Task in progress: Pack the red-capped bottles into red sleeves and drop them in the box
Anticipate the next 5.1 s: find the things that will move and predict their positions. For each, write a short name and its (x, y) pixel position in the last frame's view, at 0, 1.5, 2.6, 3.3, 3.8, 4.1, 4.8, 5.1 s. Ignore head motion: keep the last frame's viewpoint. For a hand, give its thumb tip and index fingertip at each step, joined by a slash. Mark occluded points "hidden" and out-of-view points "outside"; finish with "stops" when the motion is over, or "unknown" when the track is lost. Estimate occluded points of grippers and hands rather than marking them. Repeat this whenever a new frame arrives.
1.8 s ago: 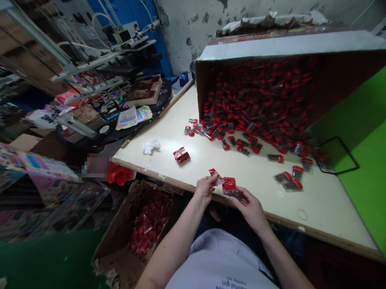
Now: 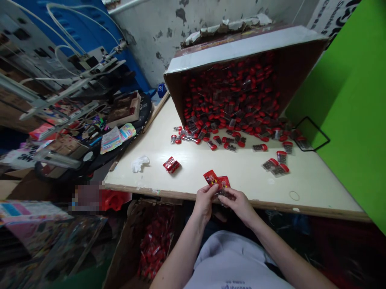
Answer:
red printed sleeve: (211, 179) (210, 179) (167, 196) hidden hidden hidden hidden hidden
red printed sleeve: (224, 182) (224, 182) (224, 182) (224, 184) (224, 184) (221, 184) (217, 182) (214, 181)
red-capped bottle: (270, 165) (270, 165) (270, 165) (245, 171) (241, 173) (231, 184) stops
left hand: (218, 185)/(220, 186) (213, 182)/(218, 185) (175, 202)/(174, 203) (224, 183)/(216, 185) (218, 184)/(219, 186) (217, 186)/(216, 183) (218, 183)/(215, 186) (218, 184)/(216, 181)
right hand: (220, 197)/(217, 194) (222, 199)/(220, 184) (259, 172)/(257, 166) (245, 173)/(241, 163) (237, 177)/(240, 170) (229, 186)/(228, 181) stops

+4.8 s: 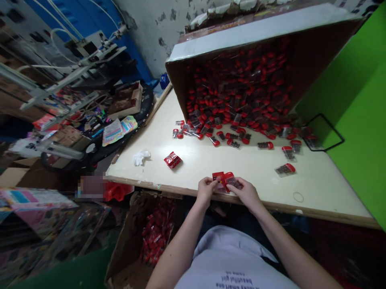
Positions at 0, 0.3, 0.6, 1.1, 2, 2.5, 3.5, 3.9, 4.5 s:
red printed sleeve: (218, 180) (213, 179) (208, 177) (205, 180) (204, 177) (206, 177) stops
red-capped bottle: (233, 181) (231, 179) (231, 182) (227, 189) (228, 188) (226, 187) (226, 187) (224, 188) (223, 191)
left hand: (219, 180)/(216, 183) (219, 182)/(217, 179) (214, 176)/(213, 177) (212, 175)/(212, 177) (207, 172)/(208, 174) (207, 171)/(209, 174) (206, 171)/(208, 174) (208, 172)/(211, 174) (216, 180)/(219, 178)
right hand: (229, 185)/(229, 182) (227, 185)/(227, 180) (228, 188)/(228, 182) (222, 192)/(221, 186) (225, 195)/(224, 188) (222, 190)/(221, 184) (222, 190)/(222, 185) (221, 191)/(221, 186) (218, 196)/(216, 191)

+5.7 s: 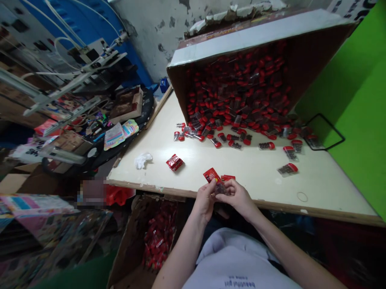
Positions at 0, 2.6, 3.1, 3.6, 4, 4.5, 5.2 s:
red printed sleeve: (228, 178) (228, 178) (228, 178) (228, 178) (228, 184) (222, 186) (205, 184)
red-capped bottle: hidden hidden hidden (235, 146) (233, 150) (242, 173) (225, 181)
right hand: (217, 195)/(223, 189) (235, 106)/(237, 102) (246, 133)/(245, 127) (235, 146)/(234, 140) (233, 156)/(232, 149) (238, 174)/(240, 173) (221, 179)/(224, 180)

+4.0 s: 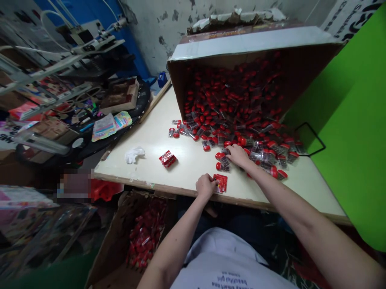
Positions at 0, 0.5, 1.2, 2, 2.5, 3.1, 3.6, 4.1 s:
red printed sleeve: (220, 183) (214, 184) (198, 182) (199, 182) (190, 182) (192, 181) (190, 181) (188, 184)
red-capped bottle: (227, 151) (234, 173) (217, 180) (209, 181) (209, 182) (210, 181) (206, 185) (205, 187)
left hand: (217, 182)/(212, 182) (210, 181)/(211, 182) (201, 179)/(196, 177) (196, 180)/(199, 184) (189, 176)/(193, 176) (192, 175)/(194, 179) (192, 179)/(198, 185) (194, 180)/(197, 180)
right hand: (227, 156)/(226, 149) (230, 173)/(233, 173) (213, 178)/(217, 178) (206, 178)/(210, 179) (209, 181)/(211, 175) (209, 180)/(213, 174) (208, 181)/(210, 181) (208, 183)/(210, 181)

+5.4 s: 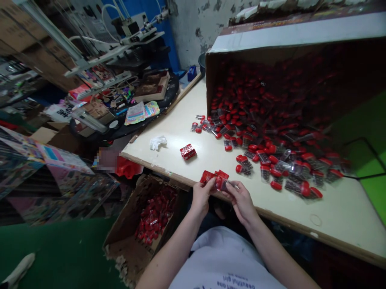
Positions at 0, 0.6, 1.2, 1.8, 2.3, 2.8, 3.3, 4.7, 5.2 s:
red printed sleeve: (208, 178) (212, 172) (209, 173) (209, 172) (205, 174) (200, 177) (206, 180) hidden hidden
red-capped bottle: (221, 185) (221, 189) (218, 189) (216, 188) (214, 188) (207, 191) (216, 191) hidden hidden
red-capped bottle: hidden hidden hidden hidden hidden hidden hidden (252, 180) (242, 183)
left hand: (215, 178)/(216, 180) (218, 178)/(220, 177) (214, 180)/(218, 182) (212, 179)/(217, 183) (209, 180)/(213, 184) (201, 179)/(208, 184) (210, 186)/(217, 186) (218, 182)/(213, 179) (216, 179)/(215, 178)
right hand: (227, 184)/(231, 184) (224, 191)/(221, 188) (220, 192)/(219, 193) (219, 190)/(217, 193) (214, 192)/(214, 190) (211, 198)/(214, 182) (214, 194)/(219, 179) (250, 186)/(251, 181) (239, 187)/(240, 184)

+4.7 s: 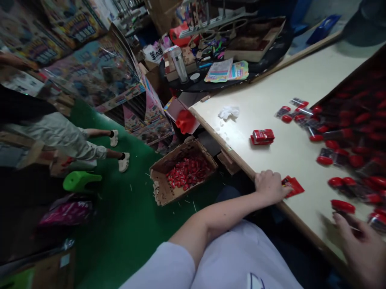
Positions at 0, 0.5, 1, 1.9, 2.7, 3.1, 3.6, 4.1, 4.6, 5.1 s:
red printed sleeve: (291, 187) (291, 185) (288, 171) (301, 175) (317, 169) (319, 169) (333, 170) (339, 173) (333, 175) (328, 173)
red-capped bottle: (346, 214) (332, 209) (301, 193) (322, 200) (329, 195) (333, 193) (341, 196) (342, 199) (336, 200) (329, 196)
left hand: (291, 186)/(282, 179) (288, 182)/(285, 180) (292, 171)/(285, 175) (310, 169)/(305, 172) (323, 165)/(325, 169) (336, 180)/(332, 183) (350, 184)/(349, 189) (353, 184)/(356, 192) (350, 190)/(354, 197) (345, 183)/(344, 192)
right hand: (337, 219)/(339, 214) (327, 211)/(322, 208) (300, 192)/(299, 193) (317, 199)/(315, 195) (324, 198)/(319, 194) (328, 198)/(320, 192) (345, 200)/(327, 193) (349, 202)/(328, 196) (339, 204)/(324, 199) (330, 201)/(319, 196)

